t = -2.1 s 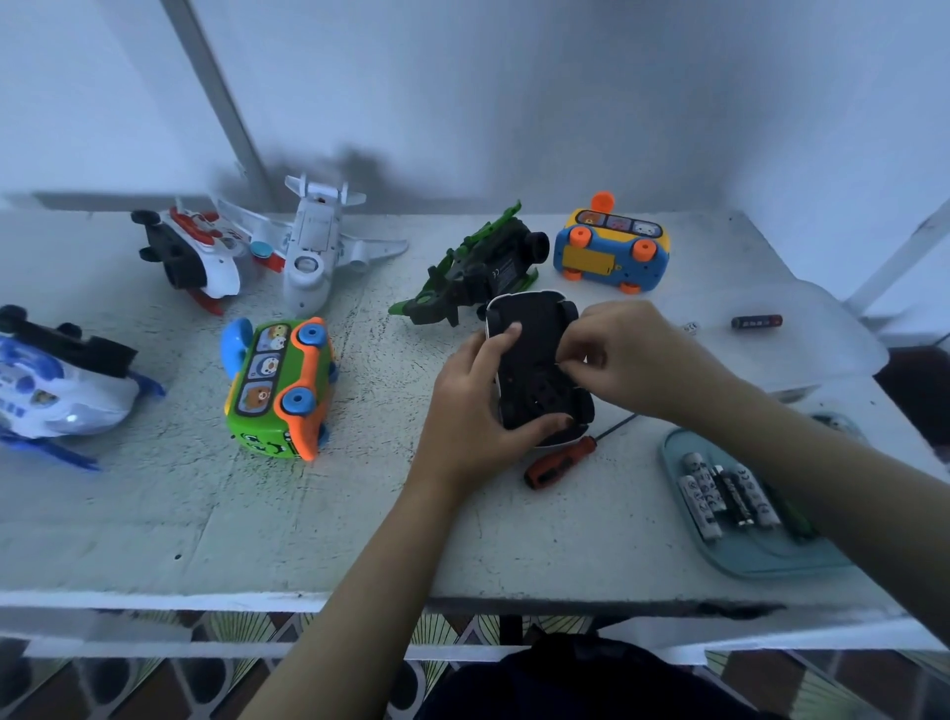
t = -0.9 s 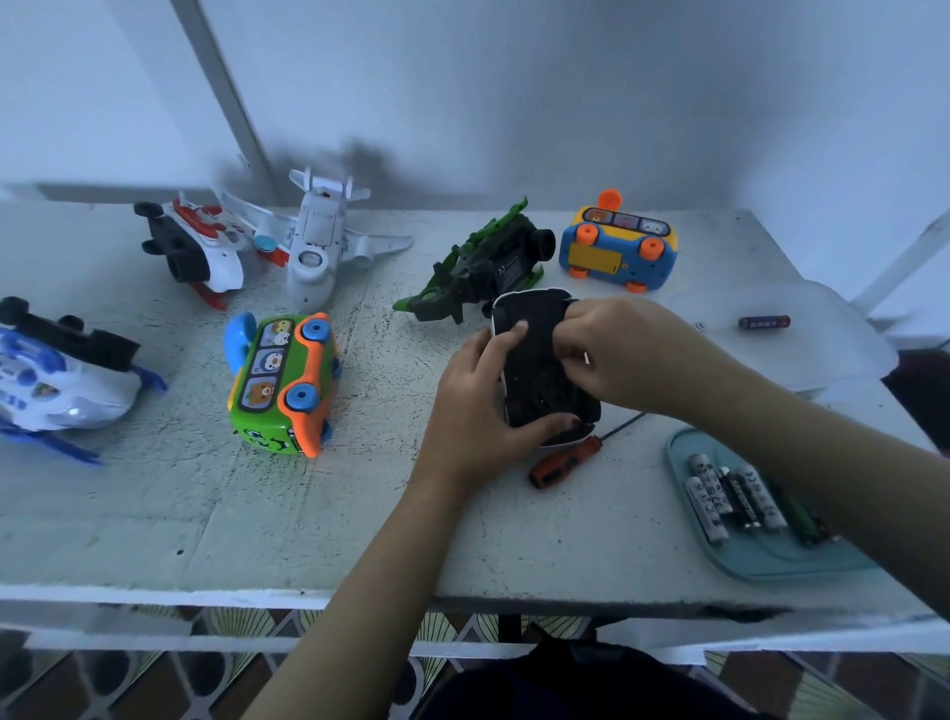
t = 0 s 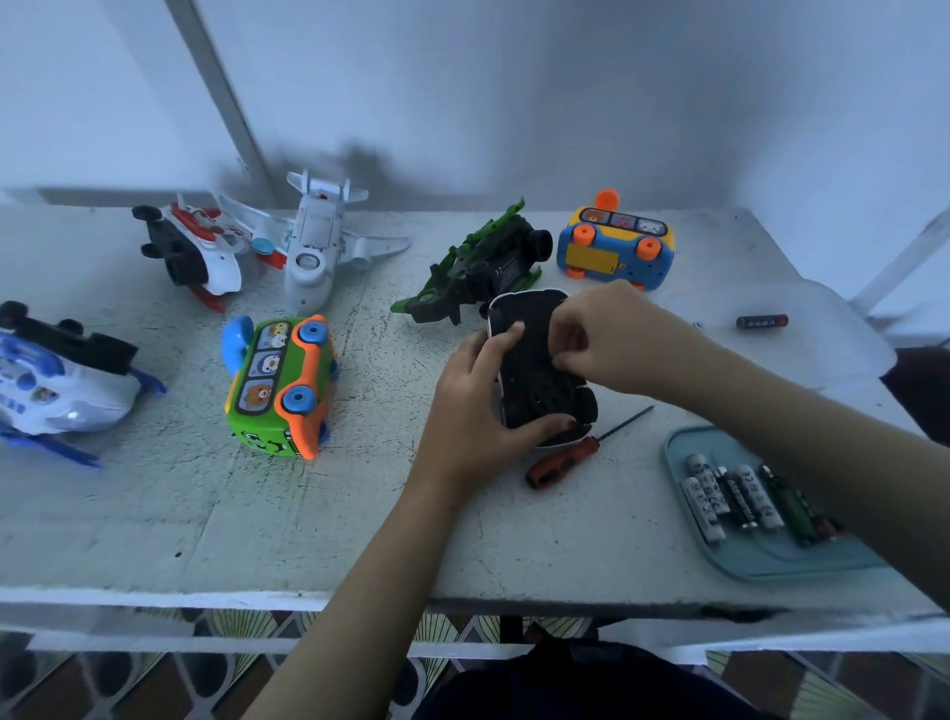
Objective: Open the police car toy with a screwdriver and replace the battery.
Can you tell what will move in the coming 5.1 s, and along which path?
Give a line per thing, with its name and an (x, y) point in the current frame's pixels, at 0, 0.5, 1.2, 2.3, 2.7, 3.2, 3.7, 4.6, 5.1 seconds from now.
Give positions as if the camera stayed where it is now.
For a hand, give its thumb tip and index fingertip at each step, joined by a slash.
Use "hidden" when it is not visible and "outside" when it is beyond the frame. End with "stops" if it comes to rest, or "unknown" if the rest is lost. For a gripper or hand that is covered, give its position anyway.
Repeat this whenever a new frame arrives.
red-handled screwdriver: (576, 453) (576, 453) (576, 453) (576, 453) (541, 477) (548, 419) (603, 305) stops
left hand: (569, 417)/(521, 324) (569, 418)/(524, 323) (570, 415)/(522, 323) (568, 408)/(523, 321) (556, 399)/(513, 320) (547, 408)/(518, 319) (557, 407)/(514, 320) stops
right hand: (559, 349)/(551, 353) (559, 357)/(553, 363) (562, 364)/(559, 365) (571, 365)/(571, 378) (558, 492)/(554, 480) (545, 430)/(528, 398) (616, 283)/(625, 260) (612, 281)/(621, 253) (609, 286)/(617, 264)

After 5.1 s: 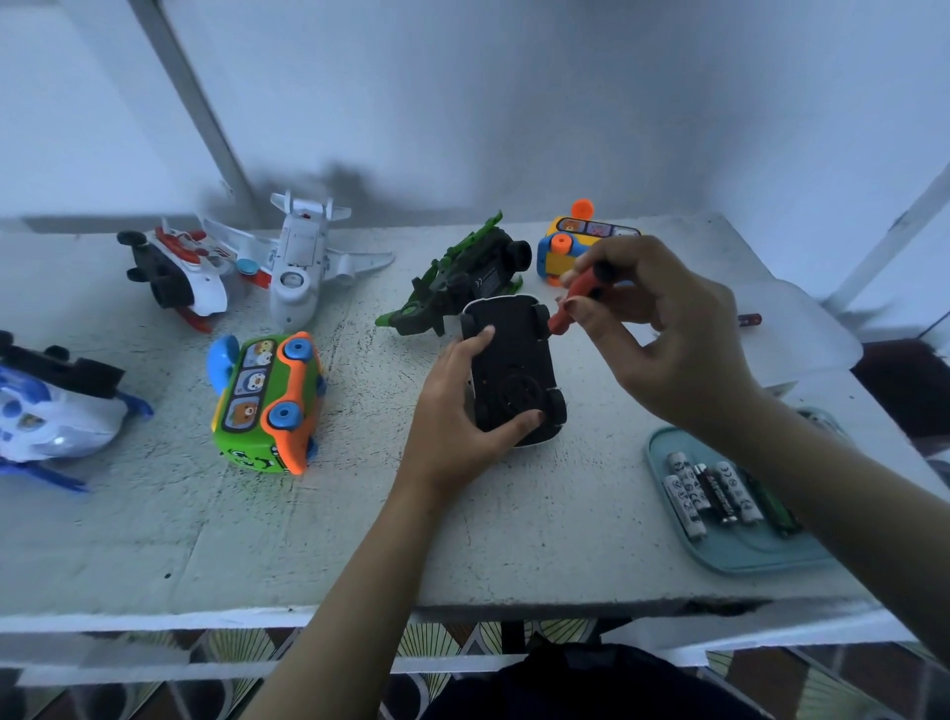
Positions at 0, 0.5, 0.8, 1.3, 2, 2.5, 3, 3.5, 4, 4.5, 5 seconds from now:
right hand: (577, 293)/(584, 272) (574, 298)/(582, 265) (578, 307)/(571, 264) (587, 285)/(582, 235) (569, 273)/(540, 216) (580, 247)/(551, 217) (596, 301)/(576, 229) (597, 274)/(573, 223) (578, 298)/(578, 263) (596, 284)/(584, 214) (565, 261)/(564, 242)

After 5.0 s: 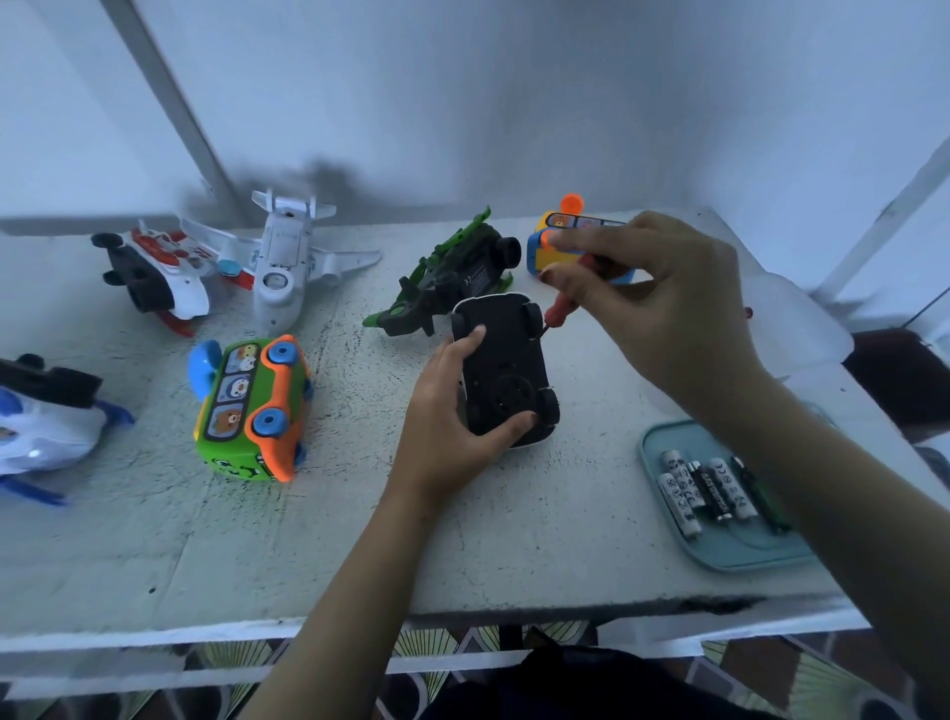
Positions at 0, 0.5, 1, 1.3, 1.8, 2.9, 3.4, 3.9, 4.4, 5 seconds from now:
white toy police car: (505, 368) (506, 367) (506, 366) (506, 365) (505, 366) (506, 365) (506, 365) (492, 407) (493, 414) (489, 417)
red-handled screwdriver: (563, 304) (572, 302) (547, 301) (548, 302) (556, 294) (576, 303) (583, 294) (584, 350) (585, 345) (564, 323)
left hand: (533, 413)/(486, 328) (532, 413)/(486, 327) (544, 429)/(487, 325) (543, 429)/(485, 326) (542, 429)/(487, 326) (543, 433)/(489, 327) (544, 428)/(482, 311) (460, 421)/(407, 373) (515, 456)/(436, 344) (519, 451)/(427, 346)
right hand: (555, 259)/(554, 239) (597, 277)/(566, 204) (561, 264)/(525, 217) (541, 266)/(513, 239) (581, 251)/(552, 223) (586, 258)/(582, 256) (547, 295)/(578, 296) (577, 338)/(592, 342) (582, 345)/(584, 329) (568, 294)/(577, 268)

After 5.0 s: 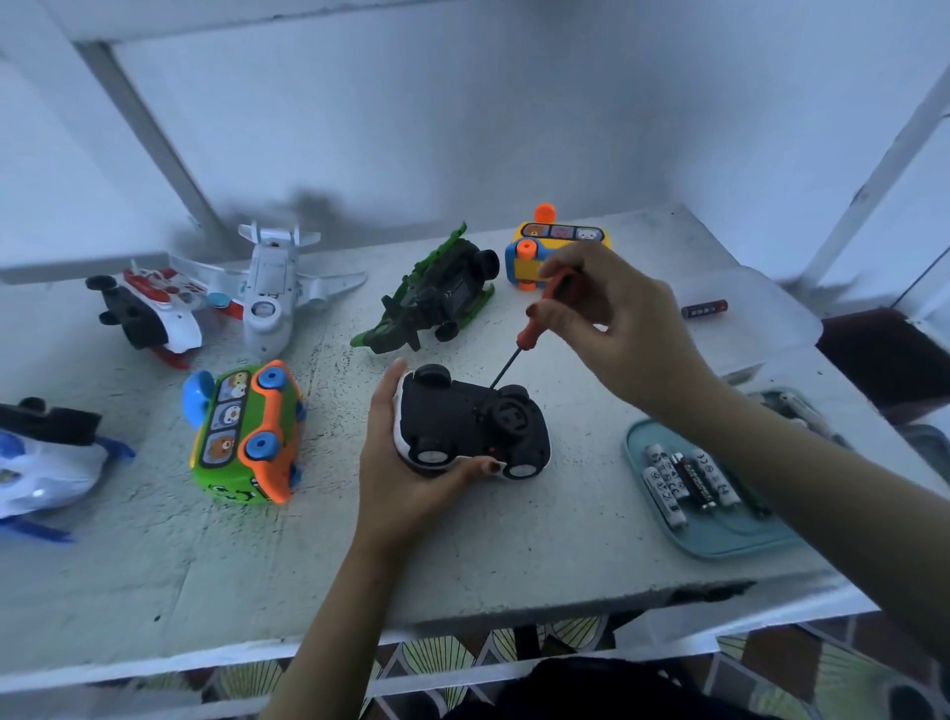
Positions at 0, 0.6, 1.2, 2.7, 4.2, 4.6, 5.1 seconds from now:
red-handled screwdriver: (533, 330) (518, 317) (536, 327) (507, 323) (548, 334) (535, 333) (535, 328)
left hand: (500, 455)/(409, 361) (496, 451)/(431, 367) stops
right hand: (534, 301)/(541, 276) (502, 264)/(531, 278) (551, 257)/(542, 289) (520, 289)/(490, 228) (539, 263)/(576, 316) (534, 309)/(541, 318) (556, 269)/(525, 233)

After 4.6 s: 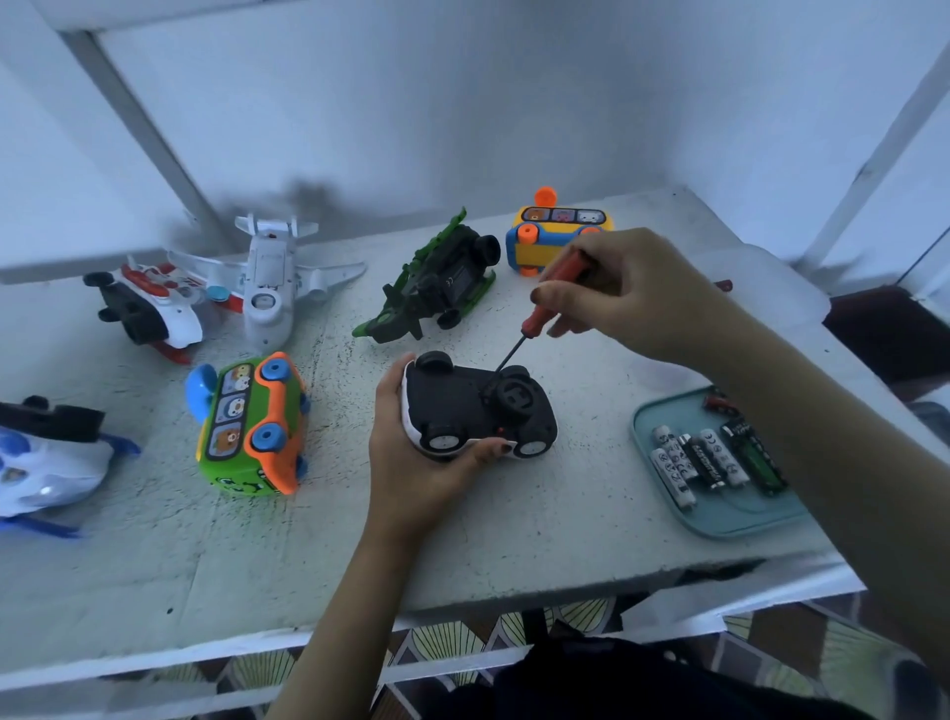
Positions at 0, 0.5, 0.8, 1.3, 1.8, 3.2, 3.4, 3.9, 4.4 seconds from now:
red-handled screwdriver: (539, 316) (539, 311) (546, 319) (505, 306) (544, 312) (530, 305) (528, 313) (530, 309) (581, 382)
right hand: (538, 292)/(545, 301) (559, 250)/(526, 215) (550, 243)/(539, 257) (506, 272)/(479, 234) (553, 253)/(552, 271) (530, 289)/(523, 242) (523, 304)/(543, 290) (513, 251)/(559, 299) (592, 409)/(591, 384)

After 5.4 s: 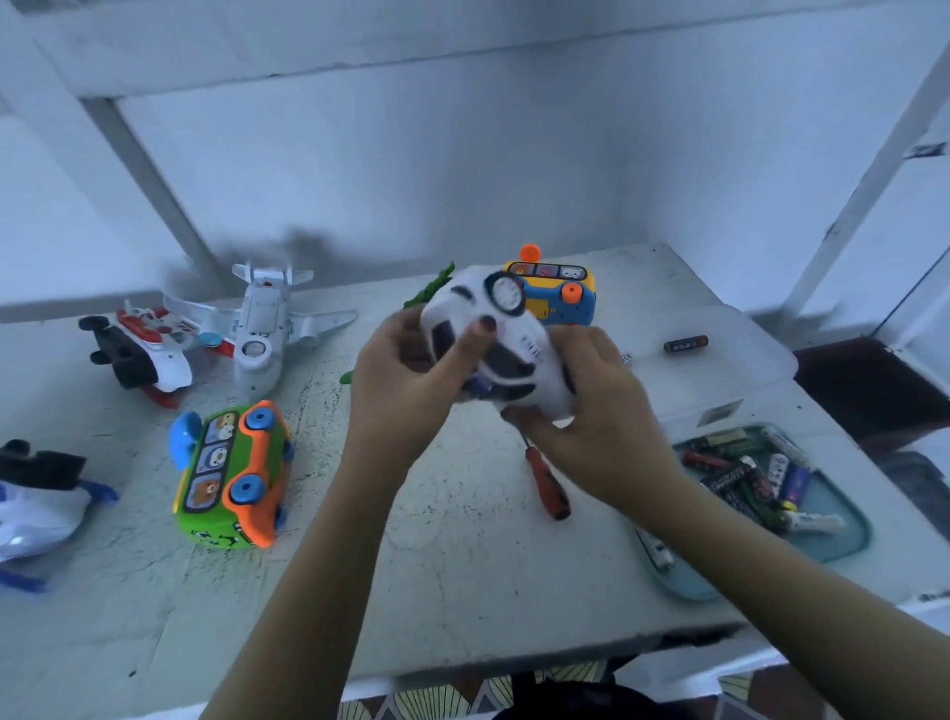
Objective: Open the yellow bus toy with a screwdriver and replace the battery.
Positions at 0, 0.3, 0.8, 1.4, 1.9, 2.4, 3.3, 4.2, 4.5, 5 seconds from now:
white toy police car: (497, 340) (597, 289) (642, 290) (647, 234) (610, 236) (528, 286) stops
yellow and blue toy bus: (555, 291) (555, 291) (578, 276) (561, 248) (530, 160) (436, 180) (425, 187) (472, 276) (489, 416) (416, 430)
left hand: (485, 321)/(466, 318) (507, 279)/(491, 240) (557, 287)/(561, 257) (555, 310)/(540, 260) (505, 211)/(492, 202) (403, 244)/(393, 215) (407, 259)/(394, 225) (400, 328)/(403, 307) (495, 460)/(455, 356) (419, 479)/(374, 417)
right hand: (506, 410)/(529, 347) (589, 307)/(592, 311) (647, 298)/(635, 309) (666, 223)/(649, 248) (607, 224)/(605, 240) (519, 285)/(546, 293) (499, 297)/(538, 280) (493, 309)/(471, 291) (508, 411)/(469, 411) (516, 461)/(555, 461)

